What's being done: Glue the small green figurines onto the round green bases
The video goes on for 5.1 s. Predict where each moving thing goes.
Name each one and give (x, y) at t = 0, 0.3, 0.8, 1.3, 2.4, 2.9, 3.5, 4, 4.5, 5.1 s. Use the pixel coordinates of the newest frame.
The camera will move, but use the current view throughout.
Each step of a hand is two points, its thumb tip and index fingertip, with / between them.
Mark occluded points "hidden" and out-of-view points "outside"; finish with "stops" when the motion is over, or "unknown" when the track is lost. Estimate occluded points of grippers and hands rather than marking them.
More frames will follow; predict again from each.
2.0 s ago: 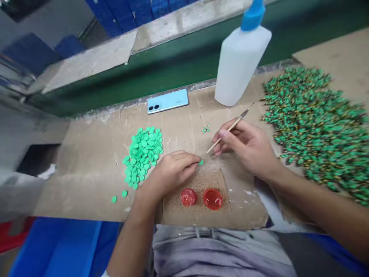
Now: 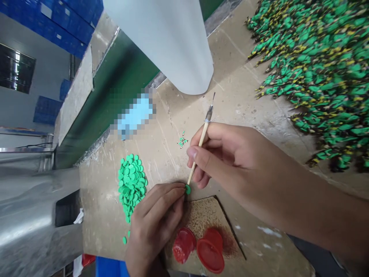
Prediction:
wooden glue applicator with needle tip: (202, 139) (202, 139) (200, 139) (199, 141) (185, 191) (177, 193) (183, 199) (181, 203) (181, 204) (174, 202)
round green base: (188, 189) (188, 189) (188, 189) (188, 189) (185, 197) stops
right hand: (187, 151)/(195, 163) (188, 150)/(196, 163) (189, 150)/(197, 162) (188, 151)/(195, 164) (176, 202)/(183, 214) (174, 199)/(181, 217) (172, 212)/(184, 210) (175, 211)/(179, 220) (175, 210)/(180, 219) (170, 208)/(180, 221)

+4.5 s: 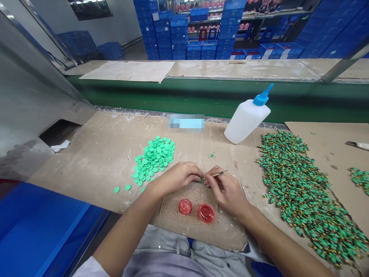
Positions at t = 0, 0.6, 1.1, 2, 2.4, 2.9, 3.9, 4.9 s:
wooden glue applicator with needle tip: (215, 175) (209, 173) (220, 173) (225, 168) (221, 170) (218, 173) (210, 174) (249, 157)
right hand: (208, 176)/(207, 183) (204, 175)/(205, 184) (213, 176)/(211, 182) (218, 170)/(216, 175) (213, 173)/(212, 180) (211, 175)/(209, 181) (207, 176)/(206, 183) (246, 157)/(234, 162)

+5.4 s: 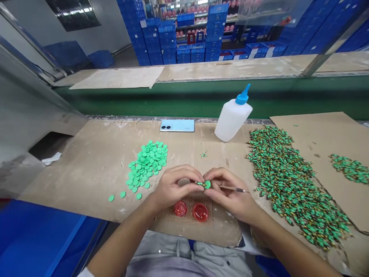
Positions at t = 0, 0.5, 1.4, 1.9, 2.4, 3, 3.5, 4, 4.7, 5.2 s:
wooden glue applicator with needle tip: (231, 188) (238, 193) (239, 191) (241, 193) (237, 187) (240, 192) (233, 191) (231, 184) (221, 164) (227, 160)
round green base: (208, 185) (209, 190) (209, 188) (209, 188) (208, 186) (207, 184) (201, 175) (202, 173) (200, 174) (198, 175)
small green and yellow figurine: (200, 184) (202, 188) (199, 189) (199, 189) (198, 188) (198, 185) (195, 180) (196, 175) stops
left hand: (204, 189)/(202, 186) (206, 190)/(205, 188) (204, 189)/(205, 191) (204, 187)/(204, 191) (205, 187)/(204, 190) (204, 185)/(206, 186) (198, 178)/(202, 179) (200, 177)/(200, 174) (198, 176)/(201, 174) (197, 178)/(202, 171)
right hand: (204, 191)/(204, 183) (208, 198)/(207, 185) (209, 195)/(208, 186) (209, 194)/(205, 185) (208, 190)/(206, 184) (207, 190)/(201, 183) (206, 186)/(197, 169) (208, 180)/(199, 172) (212, 164)/(207, 168) (214, 161)/(214, 172)

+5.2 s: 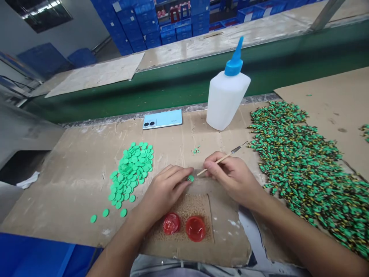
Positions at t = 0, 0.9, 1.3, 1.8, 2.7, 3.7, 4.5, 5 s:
wooden glue applicator with needle tip: (222, 158) (210, 165) (212, 165) (218, 176) (225, 191) (204, 178) (208, 155) (217, 165)
small green and yellow figurine: (187, 179) (188, 179) (189, 179) (184, 181) (187, 189) (194, 175) (180, 172) (172, 170)
left hand: (189, 182)/(194, 173) (186, 180)/(192, 180) (187, 181)/(193, 180) (187, 186)/(181, 179) (190, 193)/(185, 189) (188, 175)/(190, 172) unknown
right hand: (205, 162)/(206, 175) (195, 169)/(195, 179) (197, 167)/(198, 179) (192, 184)/(190, 183) (192, 196)/(190, 192) (191, 180)/(188, 180) (201, 164)/(196, 154) (207, 168)/(206, 167)

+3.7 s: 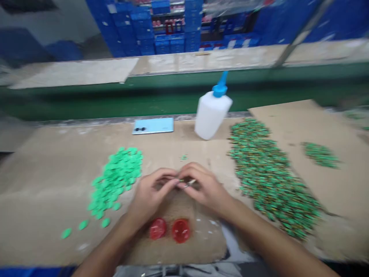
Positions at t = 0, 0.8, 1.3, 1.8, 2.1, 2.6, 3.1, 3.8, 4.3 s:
wooden glue applicator with needle tip: (189, 183) (193, 162) (201, 171) (182, 168) (198, 163) (200, 165) (198, 167) (195, 171) (195, 173)
small green and yellow figurine: (180, 181) (168, 178) (160, 176) (168, 175) (183, 168) (184, 168) (182, 175) (179, 179) (179, 183)
right hand: (177, 185)/(175, 185) (187, 170)/(182, 161) (192, 174)/(191, 173) (164, 180)/(171, 172) (182, 169)/(183, 165) (183, 168)/(184, 164) (180, 176)/(181, 173) (177, 181)/(180, 180) (177, 184)/(180, 184)

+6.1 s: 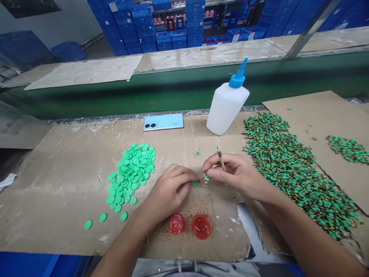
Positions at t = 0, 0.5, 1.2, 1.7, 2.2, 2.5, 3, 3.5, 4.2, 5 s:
wooden glue applicator with needle tip: (222, 162) (216, 162) (215, 167) (213, 164) (204, 171) (206, 167) (216, 156) (235, 152) (216, 165) (212, 167)
small green and yellow figurine: (206, 178) (198, 182) (198, 182) (197, 178) (195, 171) (192, 172) (201, 172) (222, 175) (202, 190) (198, 177)
left hand: (191, 183)/(200, 183) (199, 189)/(198, 191) (200, 190)/(198, 192) (193, 182)/(195, 184) (195, 181)/(194, 177) (193, 177)/(192, 171) (195, 186)/(197, 181) (195, 182)/(197, 182) (202, 197)/(198, 199) (196, 188)/(196, 181)
right hand: (205, 173)/(204, 174) (201, 172)/(198, 177) (198, 177)/(199, 180) (199, 177)/(200, 176) (194, 177)/(198, 176) (194, 173)/(197, 173) (201, 168)/(202, 168) (224, 168)/(219, 172) (204, 180)/(205, 185) (198, 177)/(199, 179)

